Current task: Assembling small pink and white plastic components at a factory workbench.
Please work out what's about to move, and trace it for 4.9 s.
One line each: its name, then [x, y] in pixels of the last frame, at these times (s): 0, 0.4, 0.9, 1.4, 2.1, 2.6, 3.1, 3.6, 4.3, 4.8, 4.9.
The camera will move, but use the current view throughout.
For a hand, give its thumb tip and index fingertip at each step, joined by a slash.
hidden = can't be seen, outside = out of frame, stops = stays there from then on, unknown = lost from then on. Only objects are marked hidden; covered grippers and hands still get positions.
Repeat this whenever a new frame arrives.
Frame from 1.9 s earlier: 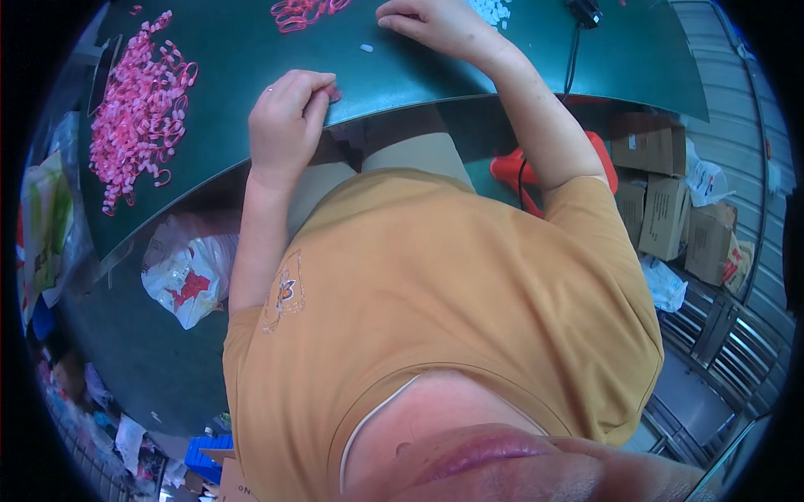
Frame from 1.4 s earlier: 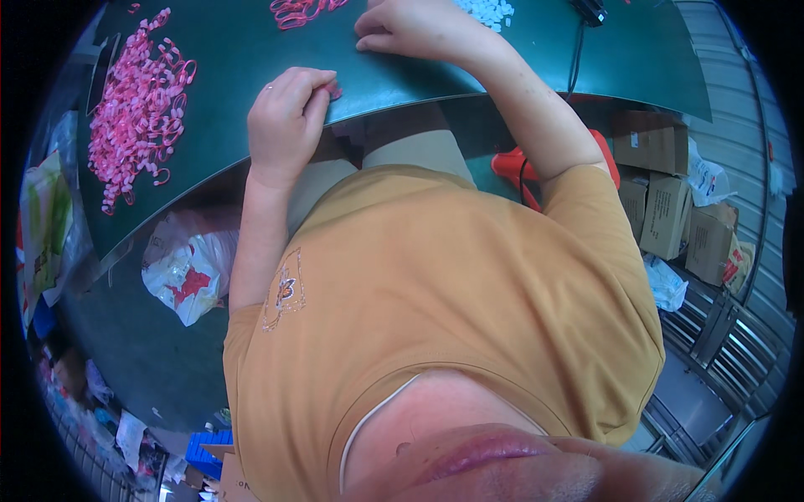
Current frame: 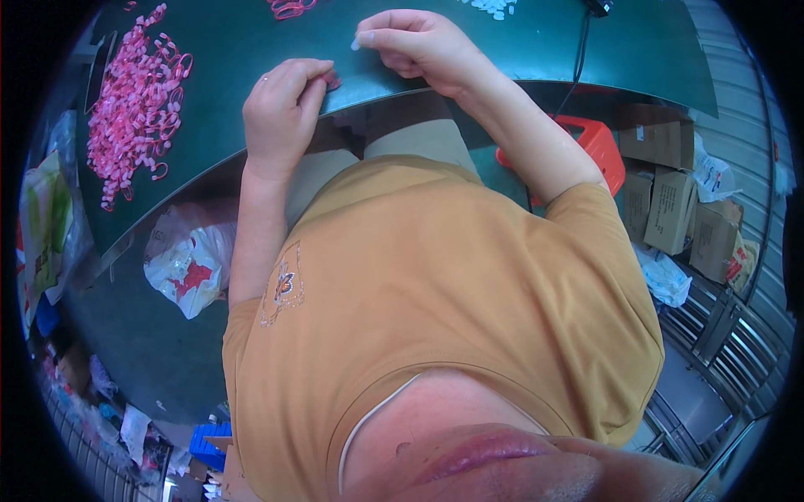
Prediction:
small white plastic piece: [356, 44] [365, 56] [364, 59] [362, 62] [346, 68] [331, 71] [334, 72] [331, 74] [327, 77] hidden hidden
left hand: [322, 77]/[326, 67] [324, 75]/[328, 70] [324, 75]/[328, 70] [324, 75]/[328, 70] [321, 77]/[323, 71] [318, 78]/[321, 71] [320, 79]/[322, 73] [320, 77]/[322, 71] [316, 83]/[318, 79] stops
right hand: [362, 38]/[356, 40] [370, 60]/[372, 52] [376, 55]/[370, 48] [369, 64]/[365, 55] [358, 62]/[359, 60] [345, 72]/[341, 65] [341, 68]/[339, 63] [338, 75]/[336, 71] [333, 76]/[331, 70] [335, 81]/[338, 75] [339, 79]/[339, 75]

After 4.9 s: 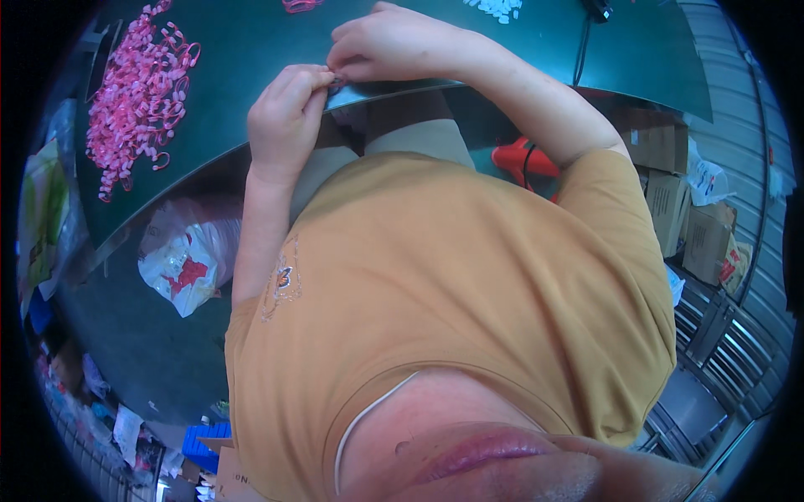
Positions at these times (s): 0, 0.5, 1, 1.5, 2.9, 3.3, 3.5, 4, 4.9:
small white plastic piece: hidden hidden hidden hidden hidden hidden [382, 35] [380, 29] [347, 63]
right hand: [346, 74]/[346, 70] [343, 74]/[342, 71] [357, 52]/[348, 49] outside [403, 16]/[412, 14] [412, 18]/[412, 14] [387, 32]/[382, 28] [386, 20]/[385, 16] [355, 59]/[346, 53]

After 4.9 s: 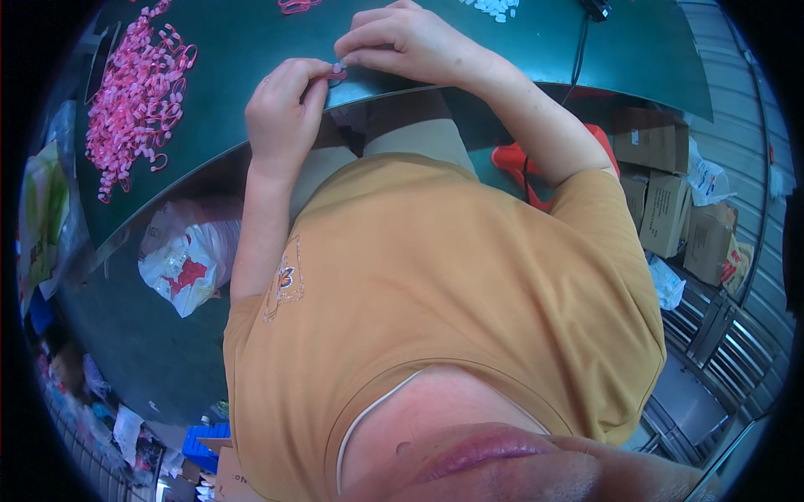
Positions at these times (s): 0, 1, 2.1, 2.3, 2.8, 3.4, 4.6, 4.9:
pink elastic loop: [337, 75] [333, 79] [335, 81] [335, 80] [286, 67] [183, 65] hidden hidden
small white plastic piece: [343, 64] hidden hidden hidden [295, 70] hidden hidden hidden
pink elastic loop: hidden hidden hidden hidden hidden [297, 1] [346, 54] [346, 55]
left hand: [321, 77]/[326, 69] [323, 79]/[323, 72] [324, 79]/[324, 74] [326, 77]/[326, 73] [271, 71]/[274, 65] [200, 56]/[200, 35] [336, 47]/[341, 37] [338, 48]/[342, 39]
right hand: [350, 60]/[342, 54] [342, 84]/[332, 78] [351, 84]/[341, 79] [356, 85]/[348, 80] [358, 53]/[351, 40] [315, 6]/[315, 2] [464, 9]/outside [427, 22]/[410, 14]

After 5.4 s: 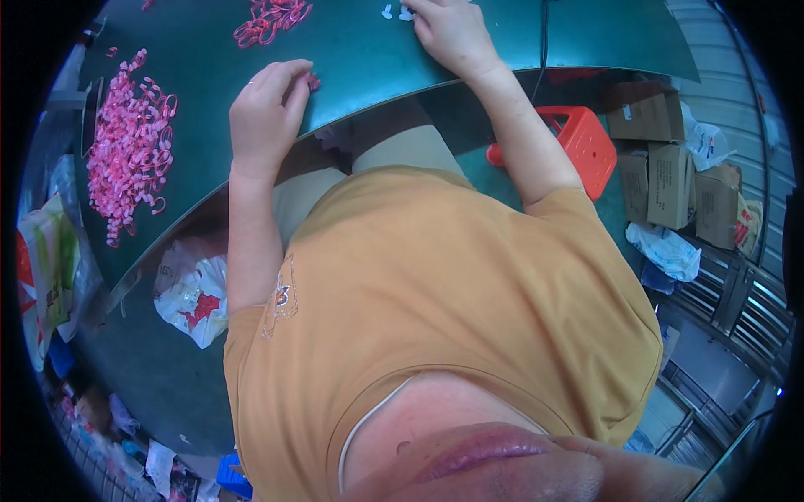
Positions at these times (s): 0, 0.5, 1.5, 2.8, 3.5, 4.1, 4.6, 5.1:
small white plastic piece: hidden [386, 33] [384, 33] [351, 72] [351, 70] [344, 72] [341, 77] [331, 76]
left hand: [304, 77]/[306, 66] [305, 77]/[307, 68] [297, 91]/[299, 82] stops
right hand: [419, 17]/outside [409, 11]/[402, 2] [388, 32]/[388, 26] [363, 70]/[361, 64] [362, 68]/[371, 64] [355, 69]/[350, 65] [353, 73]/[361, 66] [347, 81]/[349, 72]

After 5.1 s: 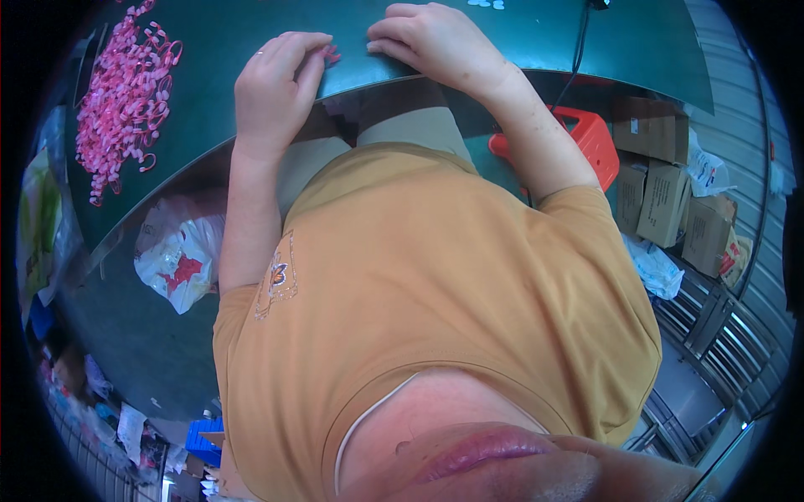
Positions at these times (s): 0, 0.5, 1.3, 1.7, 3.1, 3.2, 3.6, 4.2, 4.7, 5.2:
small white plastic piece: [356, 40] [346, 38] [333, 41] hidden [331, 49] stops
small white plastic piece: hidden hidden hidden hidden hidden outside outside outside [360, 22] [355, 36]
right hand: [374, 48]/[377, 39] [353, 41]/[349, 33] [339, 43]/[337, 37] [335, 49]/[334, 44] outside outside outside outside [365, 16]/[357, 25] [352, 31]/[346, 39]

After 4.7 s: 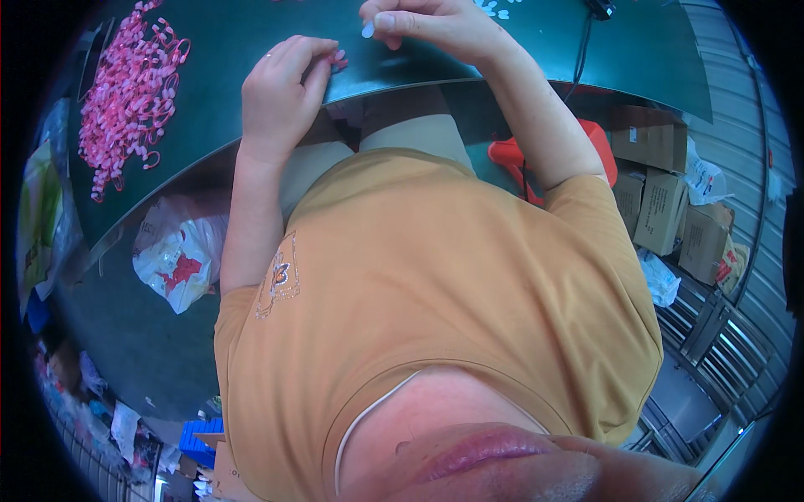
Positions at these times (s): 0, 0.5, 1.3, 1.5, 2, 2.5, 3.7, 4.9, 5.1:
pink elastic loop: [339, 61] [340, 61] [338, 61] [338, 62] [340, 62] [337, 61] [331, 60] [173, 47] [173, 47]
small white plastic piece: [368, 29] [362, 42] [359, 49] [357, 47] [354, 48] hidden hidden hidden hidden
left hand: [326, 56]/[331, 48] [329, 54]/[333, 49] [327, 57]/[331, 47] [328, 55]/[332, 49] [327, 55]/[332, 48] [328, 56]/[331, 50] [326, 56]/[329, 49] [205, 49]/[204, 29] [228, 42]/[230, 23]
right hand: [373, 23]/[365, 32] [360, 37]/[354, 45] [363, 45]/[360, 36] [366, 43]/[363, 36] [360, 49]/[355, 44] [348, 64]/[344, 58] [353, 66]/[352, 61] outside outside

